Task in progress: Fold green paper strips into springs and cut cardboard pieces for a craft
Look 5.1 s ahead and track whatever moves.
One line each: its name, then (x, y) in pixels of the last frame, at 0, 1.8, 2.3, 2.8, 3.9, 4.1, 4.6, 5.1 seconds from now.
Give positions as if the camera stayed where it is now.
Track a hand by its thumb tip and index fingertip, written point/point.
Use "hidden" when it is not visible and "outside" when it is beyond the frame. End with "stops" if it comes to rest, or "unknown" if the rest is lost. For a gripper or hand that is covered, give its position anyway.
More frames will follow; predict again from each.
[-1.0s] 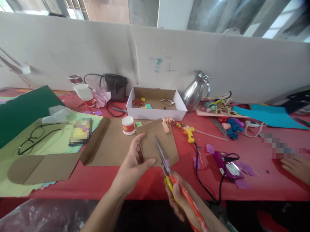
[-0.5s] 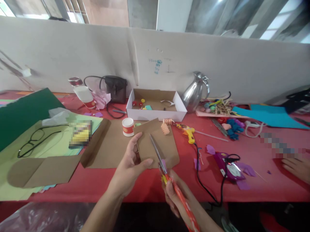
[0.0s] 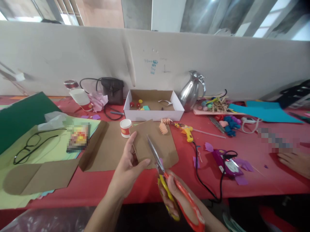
orange and yellow scissors: (163, 171) hidden (160, 158) (161, 142) (161, 139) stops
small brown and white cardboard strip: (142, 148) (147, 149) (147, 148) (131, 144) (144, 145) (145, 144) (143, 147) (145, 145)
flat brown cardboard piece: (161, 143) (162, 147) (163, 146) (151, 154) hidden hidden hidden hidden
left hand: (148, 158)/(136, 133) (153, 161)/(143, 138) (151, 157)/(143, 138) (130, 144)/(119, 132) (147, 147)/(148, 142) (147, 147)/(148, 142) (146, 150)/(146, 145) (148, 147)/(148, 142)

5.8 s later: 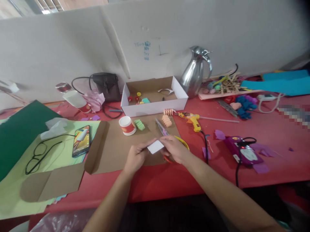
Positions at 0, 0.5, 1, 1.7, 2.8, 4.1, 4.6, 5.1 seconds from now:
small brown and white cardboard strip: (155, 146) (151, 145) (149, 142) stops
left hand: (150, 152)/(156, 140) (151, 148)/(154, 140) (151, 149)/(156, 152) (143, 146)/(148, 136) (143, 140)/(147, 138) (146, 147)/(149, 142) (148, 148)/(148, 141) (147, 151)/(146, 138)
right hand: (156, 140)/(161, 148) (155, 138)/(158, 148) (157, 140)/(153, 135) (153, 146)/(150, 140) (155, 142)/(150, 138) (153, 146)/(147, 142) (151, 146)/(146, 140) (150, 148)/(148, 141)

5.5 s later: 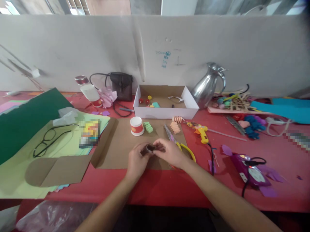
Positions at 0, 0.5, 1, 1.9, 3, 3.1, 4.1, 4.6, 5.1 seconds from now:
small brown and white cardboard strip: (150, 149) (135, 140) (130, 144) (135, 142) (160, 140) (158, 137) (154, 137) stops
red and white paper cup: (137, 126) (135, 118) (133, 131) (125, 126) (129, 123) stops
left hand: (150, 151)/(152, 145) (139, 142)/(137, 140) (137, 142)/(137, 143) (138, 144)/(137, 140) (156, 145)/(155, 135) (155, 143)/(154, 134) (154, 145)/(153, 149) (155, 144)/(155, 143) (156, 144)/(155, 148)
right hand: (153, 151)/(153, 147) (132, 125)/(134, 107) (133, 140)/(130, 116) (125, 130)/(123, 114) (157, 147)/(159, 134) (158, 144)/(161, 135) (158, 145)/(163, 151) (158, 143)/(159, 145) (159, 143)/(161, 148)

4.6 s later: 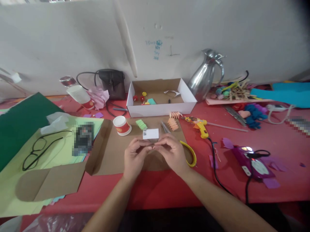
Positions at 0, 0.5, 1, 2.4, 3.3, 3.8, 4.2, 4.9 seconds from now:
small brown and white cardboard strip: (151, 135) (151, 137) (148, 138) (150, 144) (147, 144) (150, 143) (149, 144) (152, 140)
left hand: (151, 146)/(151, 146) (152, 147)/(152, 151) (150, 146)/(148, 150) (150, 146)/(150, 137) (148, 145)/(148, 137) (152, 148)/(147, 140) (152, 148)/(149, 138) (150, 145)/(152, 136)
right hand: (154, 146)/(155, 148) (156, 145)/(158, 150) (154, 146)/(155, 151) (152, 148)/(155, 148) (152, 149)/(154, 140) (152, 146)/(158, 148) (152, 146)/(156, 150) (155, 143)/(156, 143)

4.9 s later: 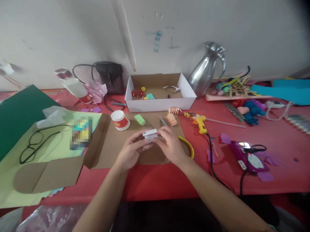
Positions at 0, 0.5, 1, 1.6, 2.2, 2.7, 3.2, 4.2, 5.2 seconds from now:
orange and yellow scissors: (170, 132) (170, 132) (170, 132) (170, 132) (170, 132) (172, 136) (182, 154) (172, 152) (173, 137)
small brown and white cardboard strip: (150, 135) (150, 137) (153, 138) (157, 138) (148, 137) (141, 135) (140, 135) (143, 138) (147, 135)
left hand: (148, 139)/(150, 131) (145, 137)/(147, 131) (148, 138)/(147, 134) (150, 139)/(150, 138) (144, 135)/(146, 132) (136, 132)/(137, 131) (137, 134)/(137, 129) (142, 136)/(144, 133) (145, 138)/(144, 131)
right hand: (153, 138)/(154, 137) (150, 143)/(154, 131) (150, 145)/(152, 135) (152, 143)/(155, 135) (152, 145)/(154, 131) (176, 150)/(174, 138) (182, 178)/(182, 149) (174, 160)/(166, 147) (151, 140)/(148, 129)

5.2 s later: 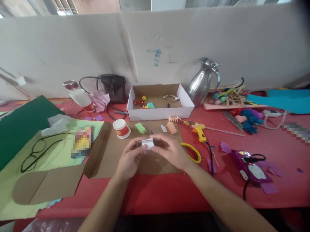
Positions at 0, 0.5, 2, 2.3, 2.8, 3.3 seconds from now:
yellow hot glue gun: (200, 131) (200, 131) (200, 131) (200, 131) (199, 129) (190, 142)
left hand: (146, 146)/(145, 140) (147, 145)/(148, 141) (151, 149)/(152, 141) (153, 150)/(152, 141) (150, 149)/(144, 143) (149, 148)/(145, 140)
right hand: (152, 149)/(149, 138) (152, 155)/(157, 145) (152, 156)/(155, 140) (156, 150)/(155, 141) (198, 133)/(198, 134) (182, 153)/(180, 148)

